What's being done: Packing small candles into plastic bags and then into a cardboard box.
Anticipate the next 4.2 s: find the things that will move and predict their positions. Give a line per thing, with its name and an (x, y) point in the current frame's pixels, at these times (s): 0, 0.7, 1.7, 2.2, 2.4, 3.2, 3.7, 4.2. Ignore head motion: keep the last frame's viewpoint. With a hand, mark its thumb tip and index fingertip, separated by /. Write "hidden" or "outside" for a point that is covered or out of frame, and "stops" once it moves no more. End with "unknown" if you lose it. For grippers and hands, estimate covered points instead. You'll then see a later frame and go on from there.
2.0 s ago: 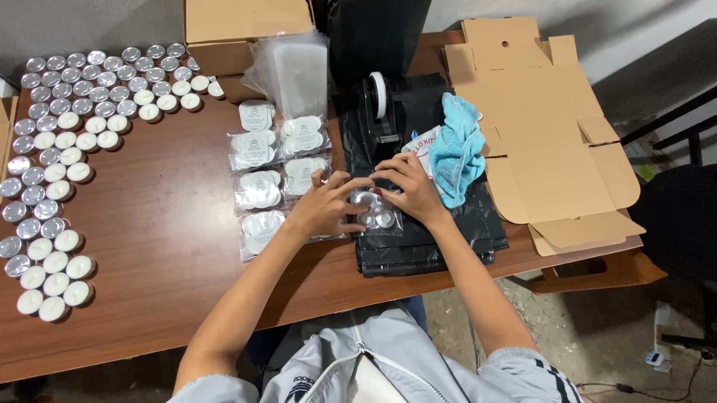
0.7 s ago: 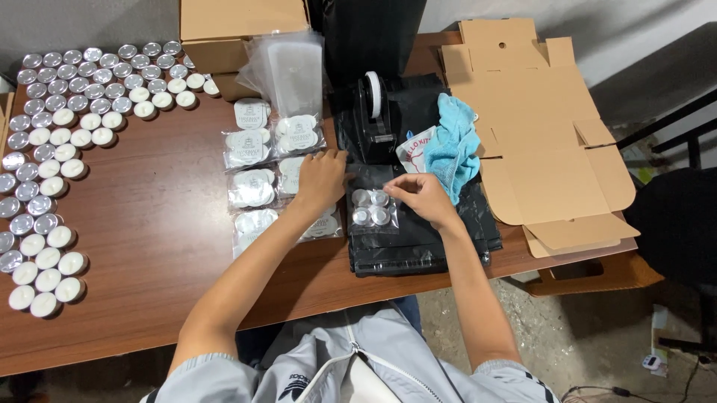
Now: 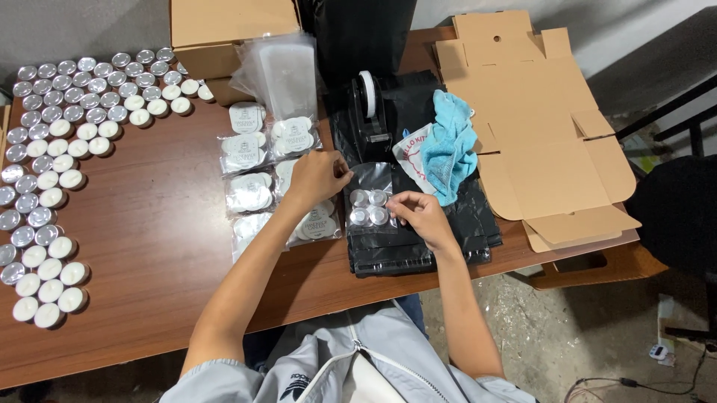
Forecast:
left hand: (349, 174)/(343, 171) (365, 186)/(370, 182) (363, 239)/(363, 213) (363, 220)/(363, 211) (360, 217)/(360, 201) (359, 216)/(361, 204) (356, 212)/(367, 203) (356, 217)/(358, 214)
right hand: (389, 205)/(388, 205) (374, 221)/(388, 200) (372, 231)/(392, 215) (380, 210)/(384, 206) (384, 208)/(383, 206) (368, 207)/(373, 211) (365, 206)/(373, 212) (369, 202)/(375, 211)

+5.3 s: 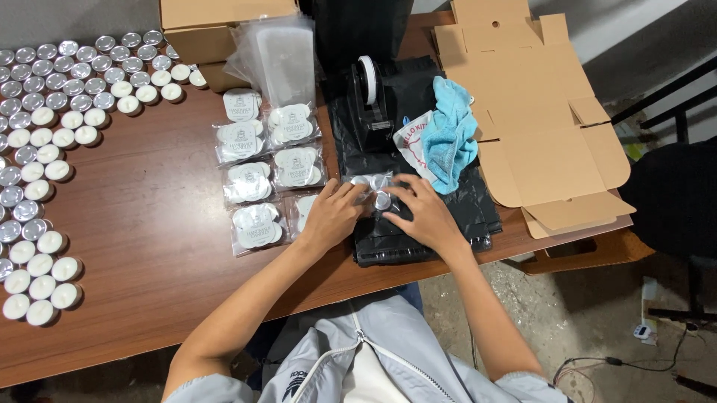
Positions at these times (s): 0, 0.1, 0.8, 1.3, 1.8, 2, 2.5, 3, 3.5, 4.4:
clear bag of four tealight candles: (371, 194) (370, 192) (371, 192) (369, 189) (369, 188) (371, 190) (375, 204) (358, 186) (244, 183) (250, 181)
left hand: (362, 206)/(363, 206) (365, 205)/(368, 202) (365, 206)/(370, 210) (362, 202)/(364, 212) (362, 200)/(362, 211) (359, 197)/(364, 193) (356, 203)/(349, 186) (342, 198)/(345, 183) (228, 213)/(231, 199) (271, 180)/(272, 170)
right hand: (387, 213)/(383, 190) (384, 208)/(378, 187) (383, 210)/(372, 201) (379, 207)/(372, 197) (384, 205)/(373, 205) (384, 199)/(379, 186) (387, 210)/(377, 182) (366, 194)/(361, 180) (260, 201)/(253, 199) (449, 135)/(460, 114)

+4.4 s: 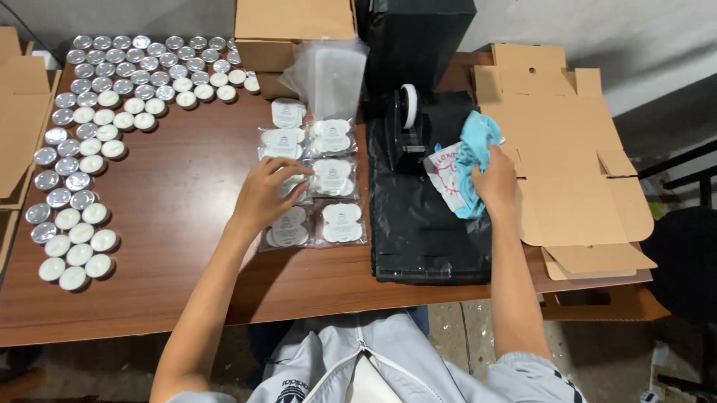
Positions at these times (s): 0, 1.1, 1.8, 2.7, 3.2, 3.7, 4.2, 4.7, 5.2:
clear bag of four tealight candles: (288, 227) (288, 227) (288, 227) (288, 227) (291, 244) (287, 251) (281, 184) (287, 191) (291, 197)
clear bag of four tealight candles: (342, 223) (342, 223) (342, 223) (342, 223) (335, 237) (335, 238) (325, 176) (326, 179) (325, 186)
blue and white cloth bundle: (467, 166) (431, 91) (172, 182) (216, 121) stops
left hand: (307, 183)/(310, 174) (340, 130)/(340, 78) (165, 182)/(136, 177) (226, 146)/(205, 120) (304, 268)/(279, 236) (292, 276)/(281, 229) (288, 212)/(281, 160) (285, 216)/(286, 170) (288, 224)/(284, 179)
right hand: (477, 165)/(490, 147) (444, 98)/(434, 79) (398, 171)/(391, 159) (359, 210)/(358, 190) (336, 269)/(338, 231) (347, 260)/(331, 218) (329, 206)/(321, 158) (334, 209)/(319, 157) (335, 214)/(320, 163)

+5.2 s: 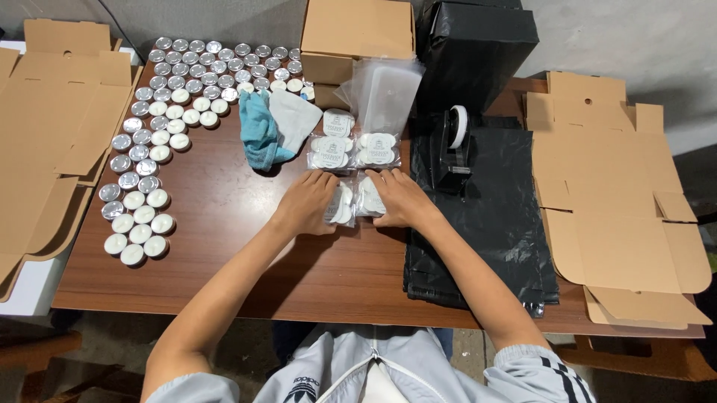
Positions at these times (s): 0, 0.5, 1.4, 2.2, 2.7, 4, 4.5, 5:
clear bag of four tealight candles: (338, 204) (334, 186) (339, 139) (335, 141) (335, 141) (335, 141) (335, 141) hidden
clear bag of four tealight candles: (372, 197) (376, 181) (374, 141) (402, 145) (402, 145) (402, 145) (402, 145) hidden
foldable brown cardboard mailer box: (614, 194) (614, 194) (614, 194) (624, 194) (626, 204) outside (654, 204) (400, 180)
left hand: (332, 229)/(334, 186) (326, 218)/(326, 173) (344, 172)/(346, 115) (505, 190)/(508, 180) (519, 190)/(522, 184) (656, 123)/(640, 120) (493, 92)/(481, 70) (288, 36)/(271, 29)
right hand: (378, 225)/(369, 174) (382, 212)/(374, 161) (373, 177)/(371, 122) (636, 213)/(672, 215) (676, 214)/outside outside outside (470, 219)/(486, 197)

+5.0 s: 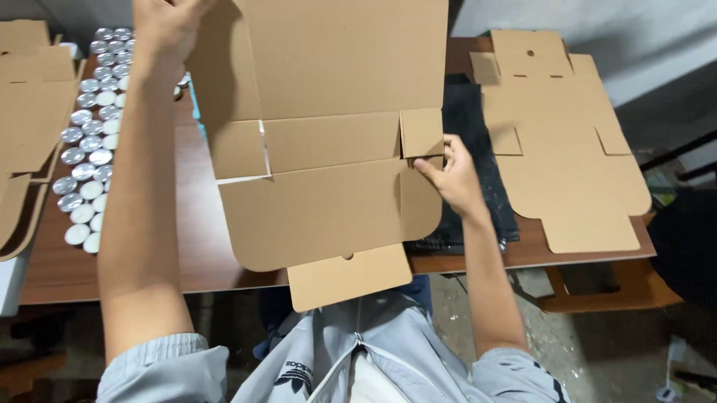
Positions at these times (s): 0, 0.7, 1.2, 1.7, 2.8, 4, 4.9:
foldable brown cardboard mailer box: (334, 118) (299, 114) (306, 110) (306, 126) (280, 133) stops
left hand: outside (176, 68)/(155, 41) (22, 206)/(101, 134) (69, 209)/(163, 167) (216, 164)/(209, 150) (226, 119)/(228, 101) (226, 105)/(233, 100)
right hand: (416, 160)/(430, 140) (388, 149)/(401, 117) (428, 35)/outside unknown

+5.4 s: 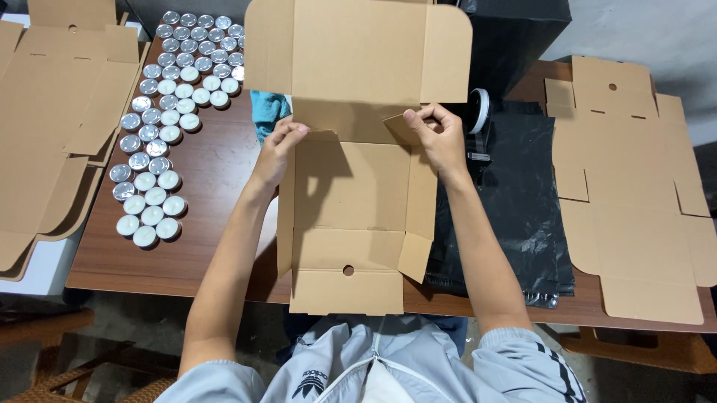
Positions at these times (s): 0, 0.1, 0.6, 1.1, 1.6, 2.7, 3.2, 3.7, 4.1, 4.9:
foldable brown cardboard mailer box: (352, 162) (353, 163) (354, 166) (356, 179) (358, 184) (360, 188) (352, 185) (356, 208) (357, 213) (359, 219)
left hand: (304, 128)/(307, 127) (307, 129)/(298, 123) (303, 131)/(290, 116) (284, 127)/(294, 130) (308, 135)/(294, 117) (295, 134)/(301, 138) (299, 153)/(293, 147) (304, 145)/(299, 156) (303, 155)/(301, 147) (297, 185)/(259, 132)
right hand: (405, 116)/(413, 122) (399, 121)/(425, 128) (407, 136)/(441, 125) (416, 134)/(459, 120) (444, 131)/(445, 136) (404, 240)/(412, 232) (402, 236)/(406, 225) (393, 246)/(429, 155) (409, 240)/(475, 159) (401, 229)/(425, 167)

